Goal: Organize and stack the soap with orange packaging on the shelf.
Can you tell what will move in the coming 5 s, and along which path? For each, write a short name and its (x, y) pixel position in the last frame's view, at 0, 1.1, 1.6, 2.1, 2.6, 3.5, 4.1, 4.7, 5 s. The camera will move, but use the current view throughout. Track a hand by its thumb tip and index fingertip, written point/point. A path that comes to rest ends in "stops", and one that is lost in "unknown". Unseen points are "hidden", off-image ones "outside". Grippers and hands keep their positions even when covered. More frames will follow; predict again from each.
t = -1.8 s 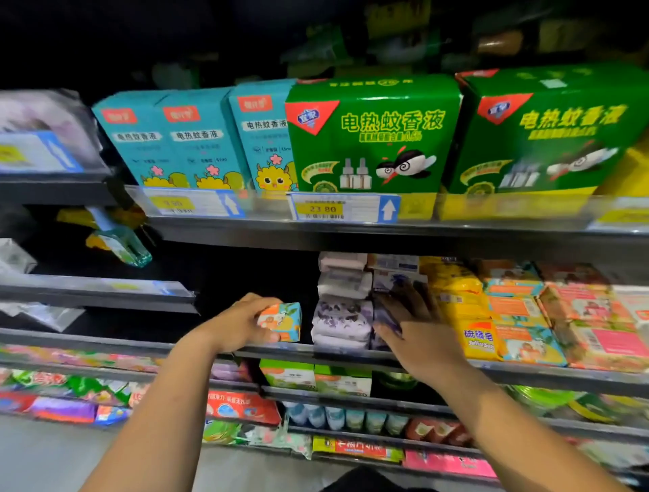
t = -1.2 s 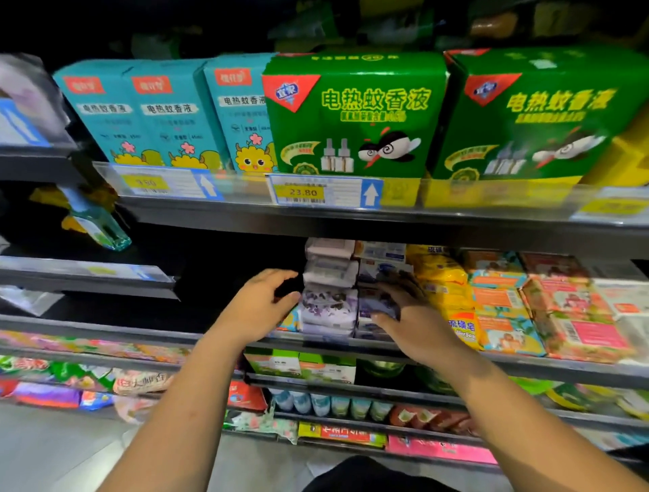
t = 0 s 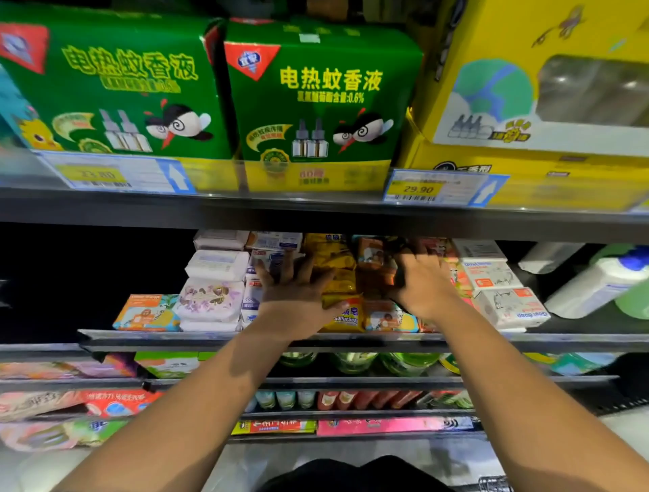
orange and blue soap box: (373, 254) (405, 310) (439, 345) (485, 356) (518, 365) (426, 307) (383, 314) (374, 317) (375, 330)
left hand: (349, 301)/(334, 264) (361, 338)/(370, 270) (422, 320)/(424, 297) (454, 367)/(478, 325) (485, 389)/(494, 329) (415, 329)/(399, 289) (370, 321)/(361, 290) (362, 332)/(350, 300) (397, 359)/(373, 293)
right hand: (385, 289)/(395, 263) (414, 325)/(428, 298) (450, 345)/(437, 334) (513, 352)/(479, 338) (528, 352)/(526, 347) (447, 349)/(431, 300) (402, 356)/(387, 310) (381, 354)/(383, 312) (347, 376)/(354, 327)

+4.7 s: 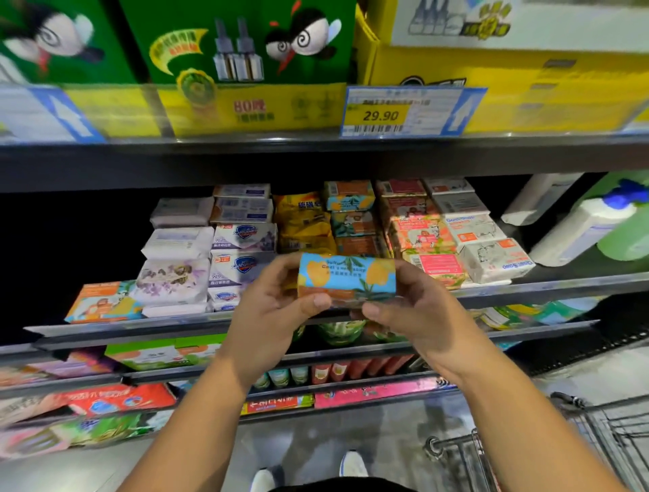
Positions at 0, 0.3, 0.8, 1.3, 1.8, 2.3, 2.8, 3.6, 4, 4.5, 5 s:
orange and blue soap box: (347, 278) (348, 292) (343, 293) (306, 292) (238, 285) (148, 305) (119, 255) (118, 268) stops
left hand: (336, 296)/(321, 263) (374, 320)/(342, 250) (363, 340)/(331, 273) (283, 266)/(274, 269) (214, 276)/(211, 266) (152, 335)/(136, 267) (110, 283)/(100, 237) (118, 285)/(121, 290) (247, 247)/(237, 225) (278, 247)/(268, 211) (283, 247)/(269, 210)
right hand: (359, 318)/(359, 273) (325, 345)/(329, 293) (339, 323)/(369, 228) (326, 280)/(323, 291) (258, 246)/(254, 252) (148, 319)/(121, 260) (162, 265)/(177, 238) (164, 265)/(172, 228) (308, 244)/(317, 220) (350, 211)/(356, 160) (348, 224)/(353, 183)

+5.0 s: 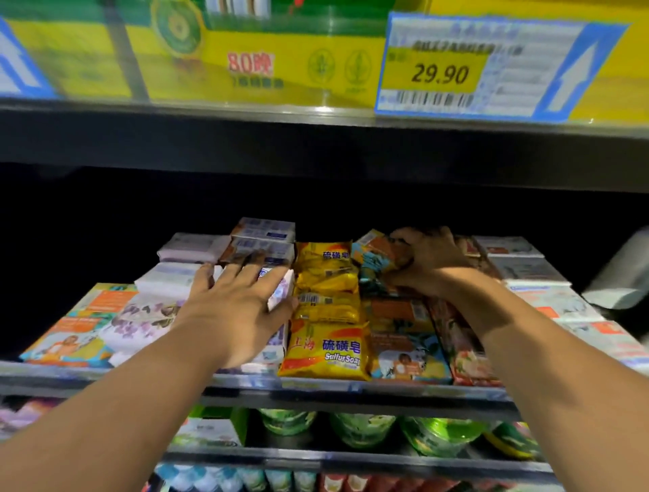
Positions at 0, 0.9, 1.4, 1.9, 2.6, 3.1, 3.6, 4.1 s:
orange and blue soap box: (380, 251) (419, 324) outside hidden hidden hidden hidden outside
left hand: (293, 295)/(286, 253) (386, 384)/(404, 276) unknown
right hand: (381, 280)/(388, 235) (444, 333)/(452, 306) outside/(625, 439) unknown

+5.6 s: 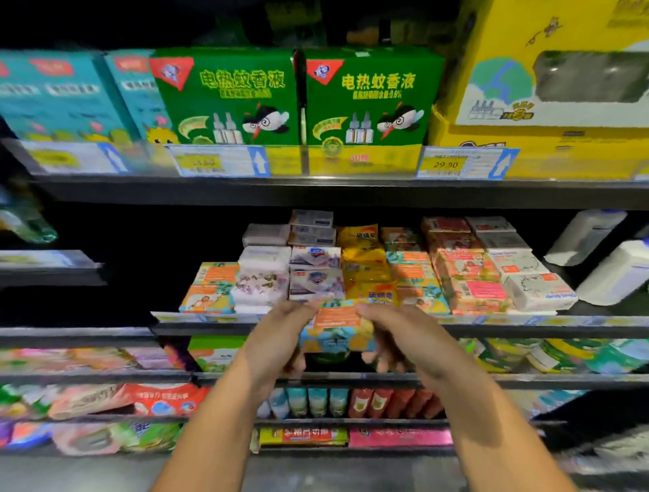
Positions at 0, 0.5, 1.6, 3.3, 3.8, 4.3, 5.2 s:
orange and blue soap box: (338, 326) (259, 281) (222, 245) (220, 256) stops
orange and blue soap box: (400, 238) (400, 238) (400, 238) (400, 238) (400, 238) (398, 233) (428, 255)
left hand: (315, 300)/(315, 310) (248, 281)/(240, 272) (224, 262)/(217, 237) (371, 272)/(359, 249) (376, 269)/(361, 240) (371, 276)/(359, 246) (396, 284)/(377, 250)
right hand: (357, 301)/(354, 329) (275, 254)/(270, 264) (241, 265)/(253, 258) (432, 264)/(436, 256) (405, 267)/(393, 222) (415, 253)/(396, 215) (422, 267)/(441, 249)

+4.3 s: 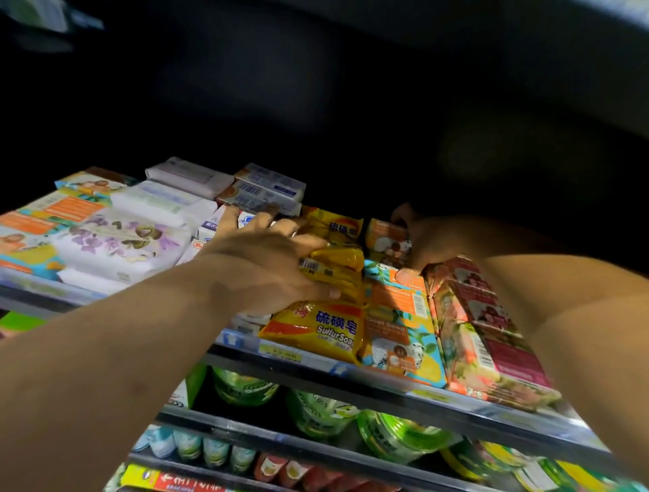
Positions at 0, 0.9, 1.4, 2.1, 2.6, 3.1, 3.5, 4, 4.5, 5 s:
orange and blue soap box: (388, 241) (455, 264) hidden hidden hidden hidden hidden hidden hidden outside
left hand: (330, 285)/(327, 234) (371, 304)/(352, 239) unknown
right hand: (404, 276)/(392, 216) (434, 283)/(476, 259) unknown

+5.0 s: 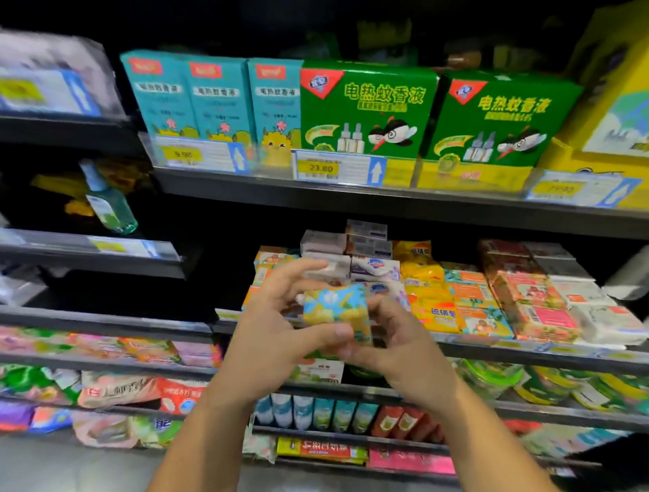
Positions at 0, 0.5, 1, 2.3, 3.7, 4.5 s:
orange and blue soap box: (337, 312) (325, 288) (292, 282) (266, 265) (286, 240) (286, 238)
left hand: (357, 330)/(331, 266) (320, 315)/(306, 264) (287, 277)/(276, 268) (275, 276)/(261, 254) (287, 249)/(286, 230) (297, 258)/(296, 247)
right hand: (339, 351)/(347, 315) (327, 300)/(362, 252) (307, 273)/(313, 275) (309, 242)/(307, 241) (299, 255)/(313, 227) (328, 256)/(334, 237)

